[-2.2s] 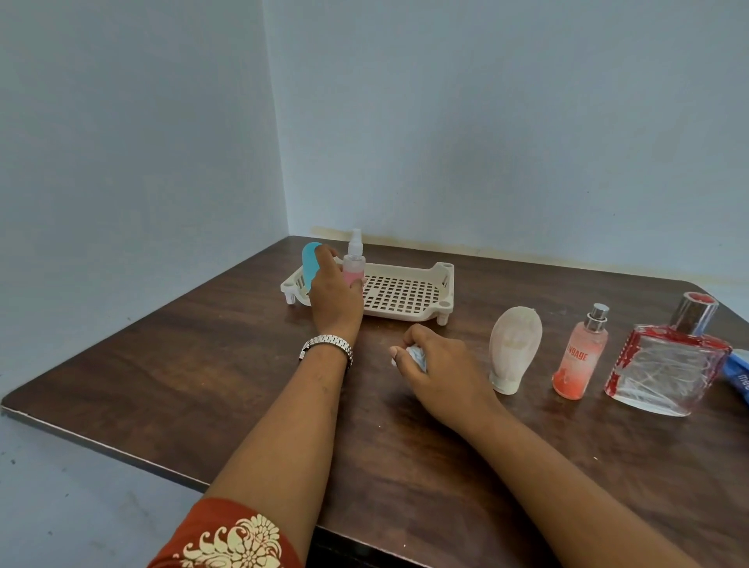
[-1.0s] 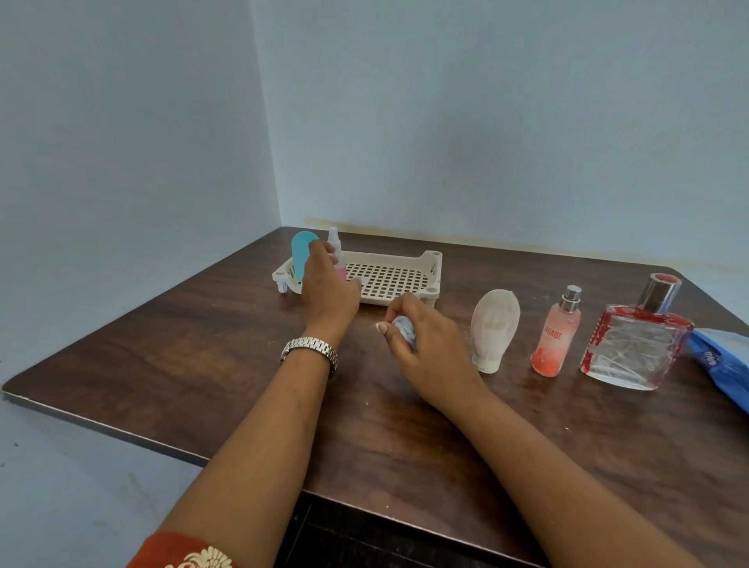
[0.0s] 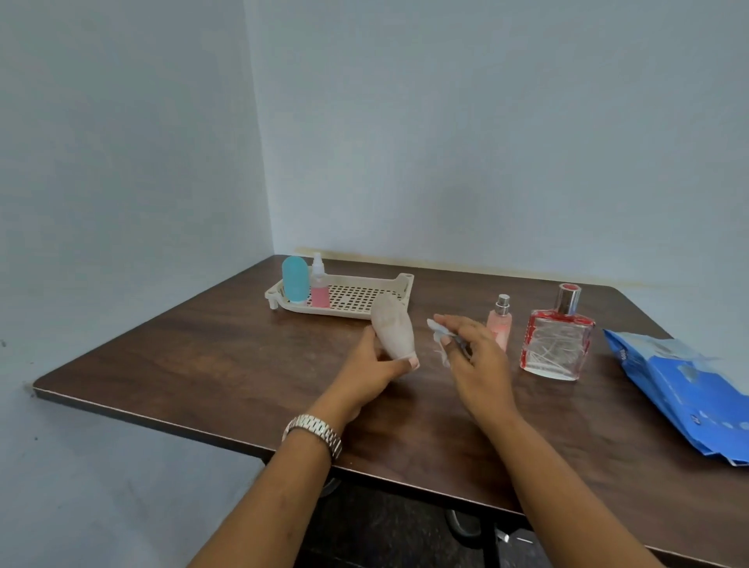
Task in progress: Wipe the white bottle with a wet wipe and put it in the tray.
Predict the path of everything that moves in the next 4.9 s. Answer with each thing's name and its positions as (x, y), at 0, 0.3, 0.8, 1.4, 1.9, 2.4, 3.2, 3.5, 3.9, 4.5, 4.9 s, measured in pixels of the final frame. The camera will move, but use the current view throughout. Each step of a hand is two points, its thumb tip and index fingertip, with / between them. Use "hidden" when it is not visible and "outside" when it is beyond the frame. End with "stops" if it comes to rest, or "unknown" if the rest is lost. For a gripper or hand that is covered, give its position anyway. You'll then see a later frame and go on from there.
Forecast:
white squeeze bottle: (394, 330) (373, 335) (359, 339) (366, 331) (378, 332) (364, 331) (377, 325) (375, 322) (369, 321) (367, 341) (368, 344)
white wet wipe: (444, 337) (415, 357) (409, 376) (406, 369) (408, 375) (398, 367) (412, 367) (402, 375) (394, 378) (380, 389) (384, 378)
left hand: (420, 359)/(395, 320) (401, 357)/(381, 331) (403, 364)/(386, 346) (398, 370)/(391, 348) (399, 370)/(397, 343) (395, 359)/(357, 327) (405, 364)/(379, 324) (398, 355)/(372, 326) (385, 349)/(373, 332) (332, 332)/(372, 345) (339, 337)/(364, 349)
right hand: (440, 335)/(432, 316) (413, 351)/(407, 336) (400, 363)/(390, 349) (409, 358)/(395, 341) (407, 354)/(389, 355) (395, 353)/(387, 333) (414, 349)/(398, 347) (402, 353)/(392, 360) (397, 361)/(384, 363) (375, 377)/(367, 364) (380, 360)/(372, 347)

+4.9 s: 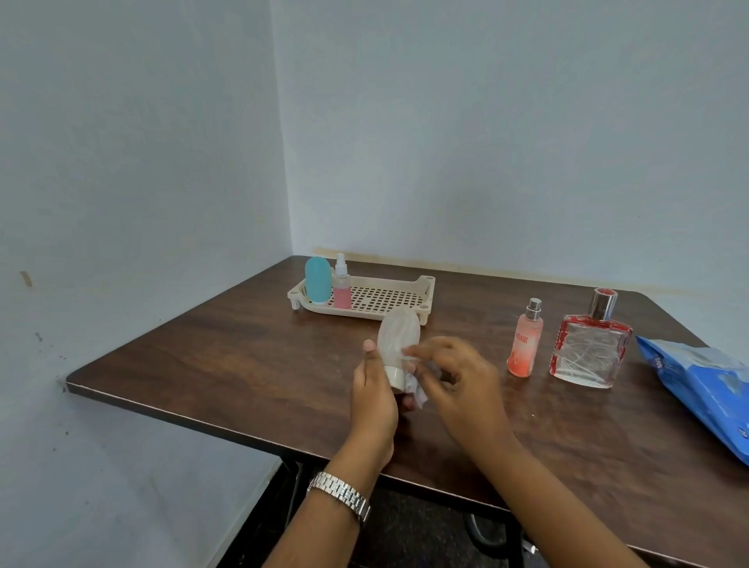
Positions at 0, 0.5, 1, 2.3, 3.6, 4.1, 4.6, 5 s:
white squeeze bottle: (398, 345) (403, 345) (403, 345) (408, 349) (405, 356) (398, 370) (399, 347) (388, 364)
white wet wipe: (415, 381) (409, 380) (413, 373) hidden hidden hidden hidden (383, 357)
left hand: (368, 338)/(392, 351) (372, 336)/(405, 360) (370, 337)/(396, 356) (378, 338)/(405, 362) (370, 334)/(406, 359) (371, 333)/(409, 363) (367, 334)/(405, 361) (368, 336)/(403, 353)
right hand: (411, 362)/(403, 349) (413, 374)/(397, 362) (420, 362)/(405, 351) (436, 365)/(419, 346) (428, 376)/(415, 351) (400, 374)/(385, 363) (387, 377)/(383, 358) (386, 362)/(371, 318)

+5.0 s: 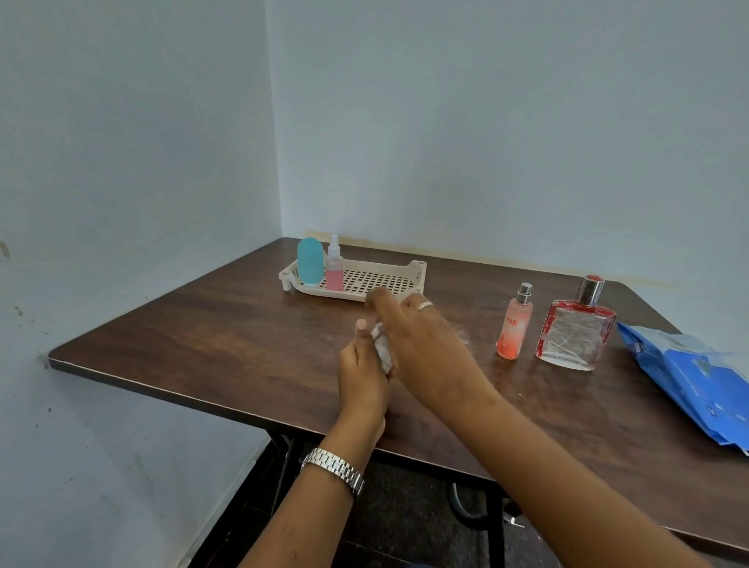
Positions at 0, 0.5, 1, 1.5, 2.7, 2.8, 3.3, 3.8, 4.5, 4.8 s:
white squeeze bottle: (383, 343) (394, 323) (380, 319) (383, 321) (380, 332) (382, 331) (392, 326) (405, 325) (413, 331) (394, 329)
white wet wipe: (379, 336) (414, 343) (371, 340) (386, 326) hidden hidden hidden (428, 313) (428, 315) (427, 319)
left hand: (363, 315)/(397, 333) (354, 318)/(380, 338) (351, 313)/(381, 331) (355, 314)/(384, 329) (372, 314)/(379, 309) (376, 319)/(380, 307) (366, 315)/(382, 309) (432, 346)/(393, 299) (416, 333)/(405, 306) (375, 322)/(391, 306)
right hand: (382, 341)/(368, 297) (421, 324)/(424, 288) (390, 357)/(372, 338) (401, 326)/(385, 316) (371, 316)/(364, 297) (366, 327)/(362, 319) (409, 282)/(401, 269) (433, 281)/(418, 283) (429, 279)/(414, 278) (431, 291)/(422, 285)

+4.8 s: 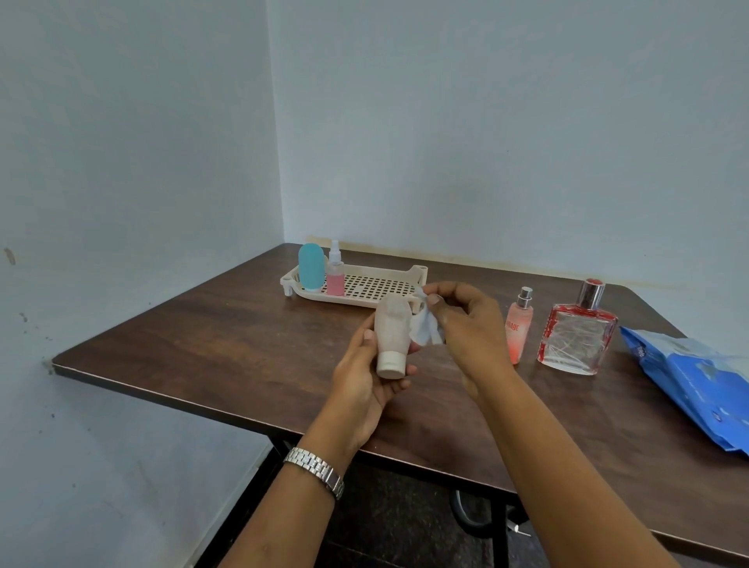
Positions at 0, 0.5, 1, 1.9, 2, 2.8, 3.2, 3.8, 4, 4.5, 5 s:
white squeeze bottle: (393, 334) (386, 337) (383, 336) (384, 336) (386, 336) (391, 337) (392, 335) (400, 340) (396, 340) (404, 346) (405, 353)
white wet wipe: (426, 324) (390, 364) (390, 360) (386, 354) (388, 360) (399, 353) (403, 351) (426, 324) (414, 321) (418, 326) (404, 326)
left hand: (374, 327)/(391, 311) (343, 318)/(395, 318) (355, 326)/(389, 339) (357, 328)/(384, 343) (356, 327)/(384, 343) (362, 327)/(389, 338) (363, 327)/(391, 337) (370, 326)/(400, 333) (366, 324)/(398, 333) (372, 323)/(406, 331) (376, 321)/(415, 334)
right hand: (430, 296)/(421, 290) (400, 355)/(383, 344) (402, 355)/(384, 349) (401, 354)/(385, 345) (399, 363)/(384, 353) (410, 347)/(398, 339) (416, 348)/(403, 340) (437, 321)/(424, 310) (431, 320)/(416, 312) (434, 318)/(413, 315) (422, 351)/(407, 332)

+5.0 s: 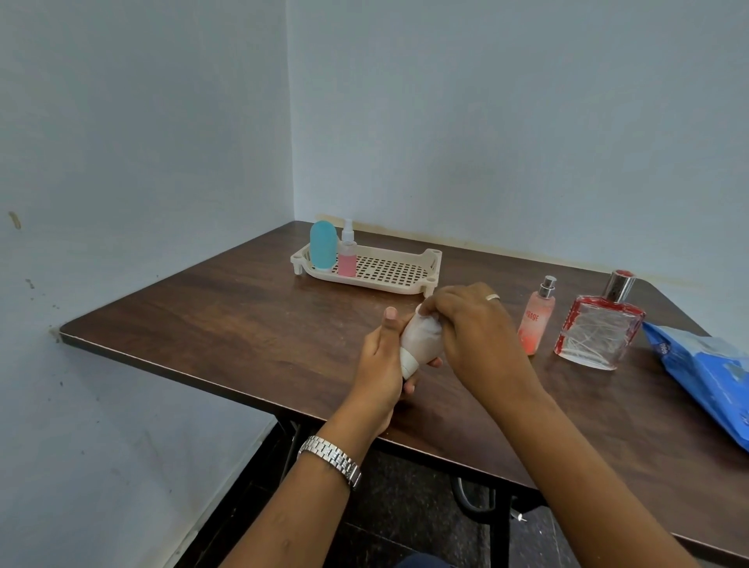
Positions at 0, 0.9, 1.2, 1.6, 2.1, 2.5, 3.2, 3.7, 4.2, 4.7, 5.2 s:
white squeeze bottle: (421, 338) (413, 338) (412, 327) (415, 327) (409, 303) (418, 329) (401, 319) (360, 315) (382, 337) (392, 354) (371, 337)
white wet wipe: (421, 310) (413, 315) (416, 337) (430, 305) (436, 296) (440, 289) (418, 308) (366, 347) (379, 307) (380, 318) (380, 329)
left hand: (393, 304)/(432, 320) (390, 303)/(418, 328) (382, 306)/(411, 319) (386, 305)/(412, 315) (381, 301)/(419, 322) (397, 310)/(413, 316) (379, 302)/(398, 290) (347, 293)/(398, 302) (369, 297)/(393, 296) (372, 299)/(397, 305) (349, 301)/(381, 306)
right hand: (438, 337)/(424, 317) (421, 309)/(411, 308) (431, 348)/(420, 318) (440, 306)/(428, 292) (388, 323)/(380, 330) (426, 277)/(415, 280) (420, 294)/(420, 276) (368, 343)/(363, 300) (385, 286)/(372, 274) (362, 300)/(351, 301) (384, 300)/(376, 306)

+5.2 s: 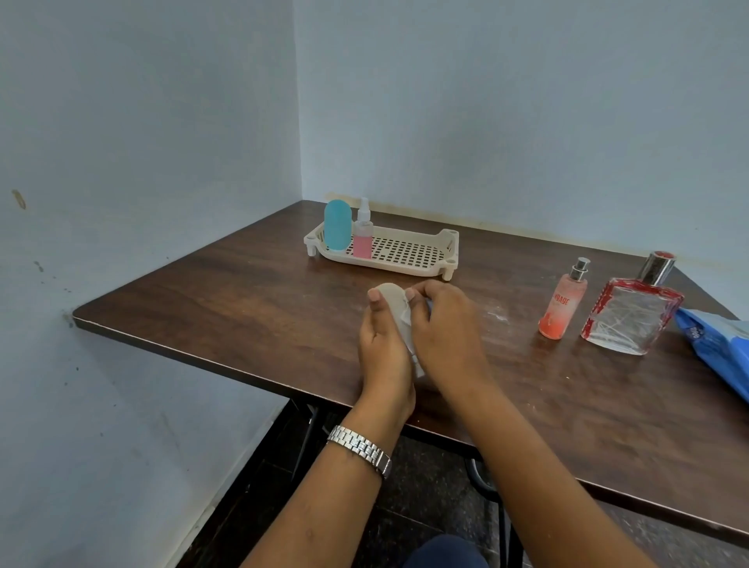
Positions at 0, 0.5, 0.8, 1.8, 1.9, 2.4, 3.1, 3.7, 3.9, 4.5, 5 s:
white squeeze bottle: (398, 322) (375, 322) (368, 320) (404, 307) (406, 307) (390, 314) (398, 306) (393, 219) (394, 217) (401, 227) (395, 234)
white wet wipe: (407, 314) hidden hidden hidden hidden (420, 333) (434, 298) (438, 288) (435, 295) stops
left hand: (375, 285)/(408, 290) (335, 296)/(362, 296) (340, 295)/(350, 301) (430, 292)/(394, 268) (431, 292)/(399, 268) (389, 289)/(380, 276) (391, 278)/(378, 269) (396, 216)/(386, 190) (398, 212)/(389, 185) (405, 228)/(407, 201) (402, 225)/(403, 204)
right hand: (412, 284)/(403, 290) (399, 335)/(390, 356) (394, 367)/(377, 341) (448, 307)/(439, 337) (452, 307)/(441, 319) (418, 319)/(408, 297) (448, 291)/(423, 281) (448, 279)/(428, 270) (448, 287)/(424, 275) stops

